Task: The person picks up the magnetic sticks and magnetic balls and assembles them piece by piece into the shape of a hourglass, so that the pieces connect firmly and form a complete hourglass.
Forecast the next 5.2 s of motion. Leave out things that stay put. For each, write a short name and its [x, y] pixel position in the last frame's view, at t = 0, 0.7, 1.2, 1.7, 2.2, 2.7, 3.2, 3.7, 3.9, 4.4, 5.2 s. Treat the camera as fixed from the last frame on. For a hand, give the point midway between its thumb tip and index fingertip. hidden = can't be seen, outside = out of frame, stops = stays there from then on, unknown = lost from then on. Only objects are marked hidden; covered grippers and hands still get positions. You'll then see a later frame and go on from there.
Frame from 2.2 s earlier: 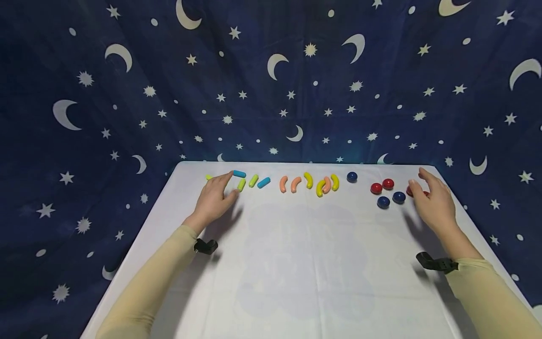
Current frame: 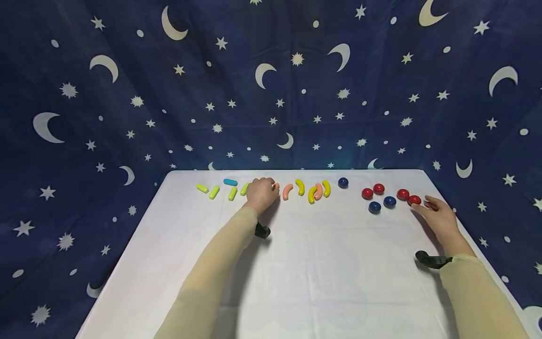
pink curved magnetic stick: [276, 189] [276, 188] [273, 193] [267, 206] [268, 215] [269, 219] [270, 218] [277, 219] [277, 219] [277, 222] [276, 224]
red magnetic ball: [414, 201] [415, 202] [415, 201] [415, 206] [393, 220] [329, 226] [297, 222] [290, 219] stops
left hand: [277, 187] [277, 192] [272, 199] [267, 209] [268, 219] [269, 222] [271, 222] [275, 223] stops
right hand: [427, 201] [426, 201] [424, 201] [424, 206] [399, 220] [333, 227] [299, 222] [292, 220] stops

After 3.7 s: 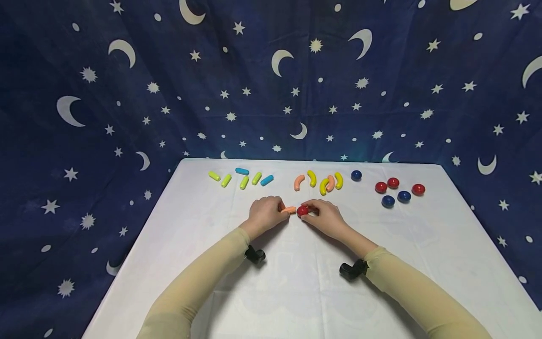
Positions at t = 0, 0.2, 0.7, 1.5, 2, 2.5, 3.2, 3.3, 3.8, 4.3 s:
pink curved magnetic stick: [289, 210] [289, 210] [289, 214] [288, 215] [287, 219] [286, 219] [286, 219] [286, 219] [280, 220] [278, 220]
red magnetic ball: [302, 211] [302, 210] [301, 210] [300, 211] [299, 211] [299, 211] [299, 211] [298, 211] [292, 214] [292, 214]
right hand: [304, 211] [303, 211] [304, 213] [303, 213] [302, 212] [302, 212] [304, 212] [305, 211] [305, 183] [300, 180]

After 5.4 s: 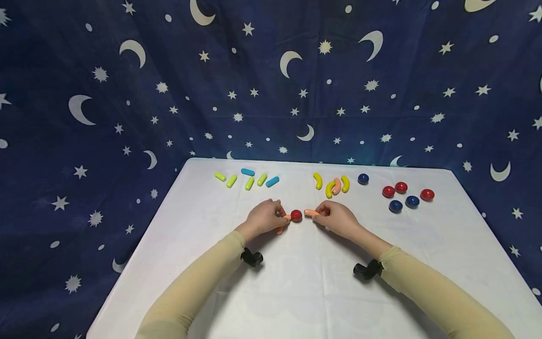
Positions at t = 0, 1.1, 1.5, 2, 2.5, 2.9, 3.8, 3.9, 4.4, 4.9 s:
pink curved magnetic stick: [283, 223] [282, 238] [283, 238] [294, 246] stops
pink curved magnetic stick: [313, 214] [303, 214] stops
red magnetic ball: [296, 216] hidden hidden [293, 228] stops
left hand: [288, 221] [298, 219] [295, 221] [301, 218] stops
right hand: [317, 216] [304, 214] [309, 218] [305, 215] [310, 213] [351, 208] [447, 192] [445, 191] [437, 191] [445, 191]

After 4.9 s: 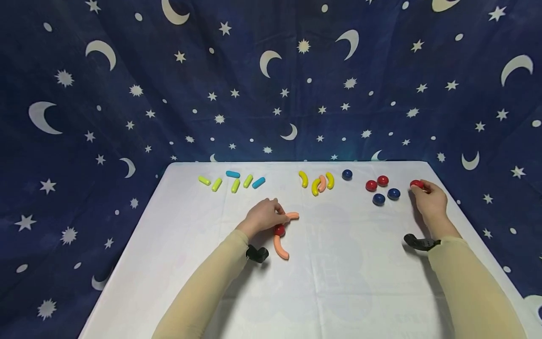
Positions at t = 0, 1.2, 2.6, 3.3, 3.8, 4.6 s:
pink curved magnetic stick: [290, 217] [289, 216] [280, 225] stops
red magnetic ball: [417, 186] [305, 216] [293, 214] stops
right hand: [423, 182] [307, 217] [295, 214] [309, 200] [329, 183] [326, 184]

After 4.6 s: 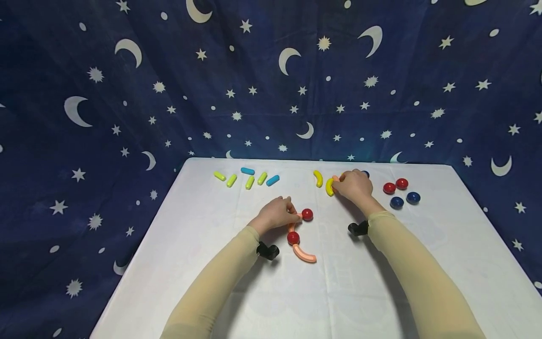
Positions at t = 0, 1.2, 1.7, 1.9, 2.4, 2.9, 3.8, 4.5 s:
pink curved magnetic stick: [303, 255] [303, 255] [303, 255] [303, 255] [303, 255] [310, 261] [317, 267] [316, 267]
pink curved magnetic stick: [294, 224] [294, 224] [294, 225] [294, 225] [293, 225] [290, 231] [286, 244] [286, 245]
pink curved magnetic stick: [337, 182] [327, 209] [324, 212] [323, 212] [322, 214] [315, 214] [305, 217] [306, 218]
red magnetic ball: [293, 238] [293, 238] [293, 238] [293, 238] [293, 238] [296, 247] [298, 258] [297, 259]
red magnetic ball: [307, 215] [307, 215] [307, 215] [307, 215] [307, 215] [302, 220] [293, 228] [292, 229]
right hand: [342, 184] [330, 212] [326, 215] [325, 216] [323, 217] [315, 215] [307, 217] [350, 195]

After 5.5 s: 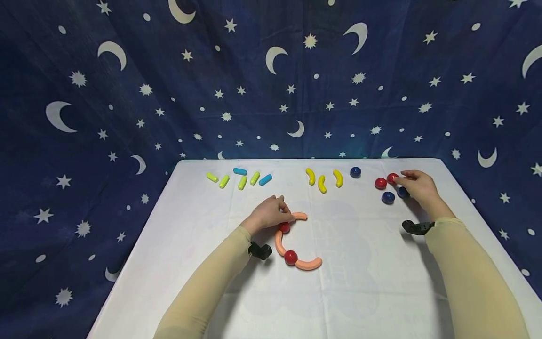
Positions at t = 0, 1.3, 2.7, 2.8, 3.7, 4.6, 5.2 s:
pink curved magnetic stick: [309, 266] [309, 266] [313, 269] [319, 271] [322, 268] [322, 230] [318, 225]
pink curved magnetic stick: [279, 244] [279, 244] [281, 248] [285, 253] [288, 256] [303, 254] [305, 252]
red magnetic ball: [290, 257] [290, 257] [294, 262] [301, 266] [305, 265] [321, 248] [322, 242]
red magnetic ball: [285, 228] [285, 228] [285, 231] [287, 234] [286, 237] [289, 240] [289, 241]
red magnetic ball: [392, 178] [373, 173] [311, 218] [310, 217] [305, 217] stops
right hand: [405, 175] [378, 173] [313, 219] [312, 217] [324, 272] [327, 232] [320, 226]

